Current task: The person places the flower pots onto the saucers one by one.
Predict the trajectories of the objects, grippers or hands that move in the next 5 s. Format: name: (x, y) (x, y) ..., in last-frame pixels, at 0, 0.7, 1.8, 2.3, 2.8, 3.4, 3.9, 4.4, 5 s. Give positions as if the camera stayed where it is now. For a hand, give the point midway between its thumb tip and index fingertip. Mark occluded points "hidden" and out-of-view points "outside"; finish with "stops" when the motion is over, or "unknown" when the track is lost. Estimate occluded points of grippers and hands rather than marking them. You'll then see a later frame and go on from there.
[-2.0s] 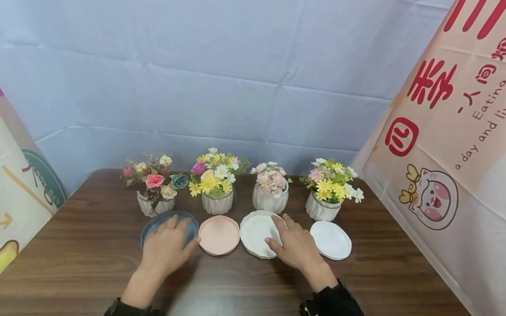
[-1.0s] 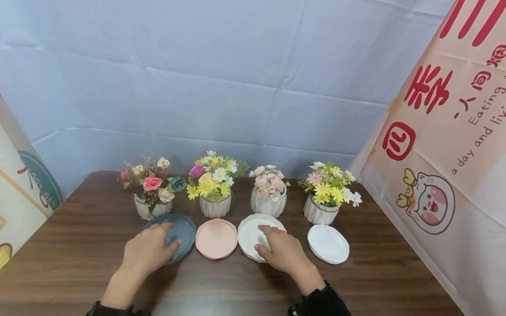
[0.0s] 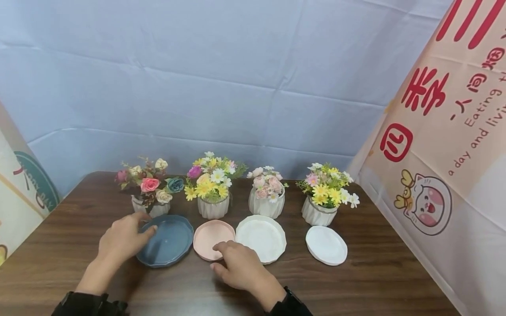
blue saucer: (164, 241) (164, 241) (164, 241) (164, 240) (164, 240) (165, 242) (168, 237) (151, 250) (137, 251)
left hand: (160, 224) (147, 211) (147, 200) stops
right hand: (218, 257) (198, 261) (197, 256) (194, 252) (198, 246) (200, 246) (202, 242) (190, 251) (173, 255)

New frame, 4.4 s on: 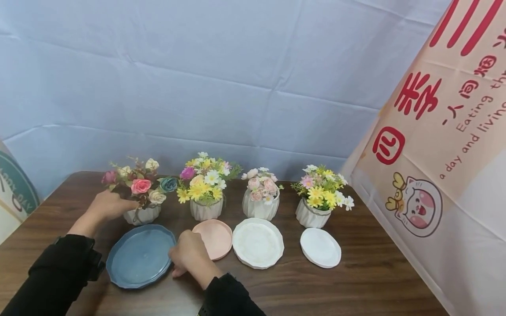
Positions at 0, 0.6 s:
blue saucer: (142, 255) (126, 257)
right hand: (183, 255) (165, 259)

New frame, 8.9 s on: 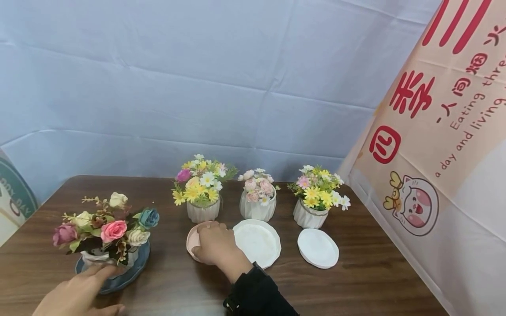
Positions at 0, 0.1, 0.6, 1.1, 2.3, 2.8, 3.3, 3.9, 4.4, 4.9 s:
pink saucer: (208, 241) (208, 241) (208, 241) (208, 241) (208, 241) (208, 241) (208, 242) (205, 239) (203, 242) (192, 245)
right hand: (203, 240) (206, 239) (213, 234) (218, 228) (224, 211) (219, 200) (205, 201) stops

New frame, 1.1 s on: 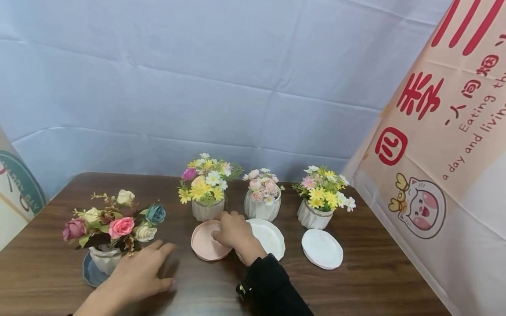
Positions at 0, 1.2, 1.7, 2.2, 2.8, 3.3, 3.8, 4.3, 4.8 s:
pink saucer: (212, 241) (212, 241) (212, 241) (213, 241) (210, 238) (208, 241) (197, 243) (192, 243) (192, 242)
left hand: (182, 266) (200, 241) (199, 236) (198, 238) (197, 238) (194, 239) (182, 241) (177, 245) (177, 247)
right hand: (223, 227) (229, 210) (223, 199) (210, 200) (211, 202) (212, 203) (211, 202) (215, 199) (219, 196)

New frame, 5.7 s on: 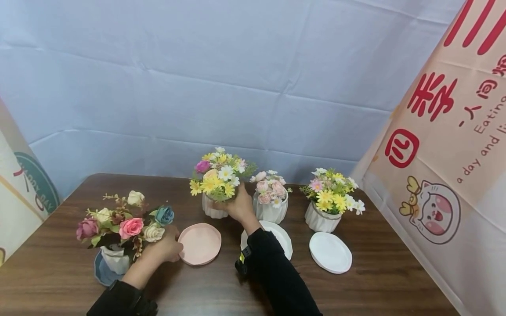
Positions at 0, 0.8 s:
white pot of yellow daisies with a purple flower: (217, 184) (213, 194)
right hand: (230, 189) (224, 198)

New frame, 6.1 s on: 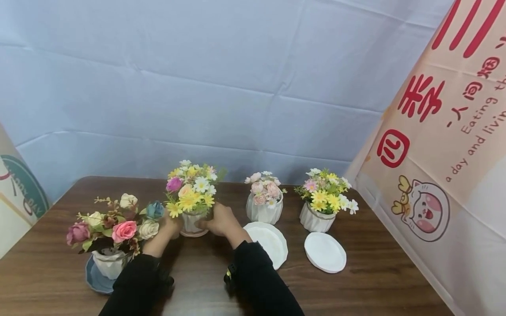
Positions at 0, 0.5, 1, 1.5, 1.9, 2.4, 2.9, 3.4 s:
right hand: (208, 215) (215, 226) (220, 233) (225, 236) (230, 235) (245, 227) (259, 224) (274, 221)

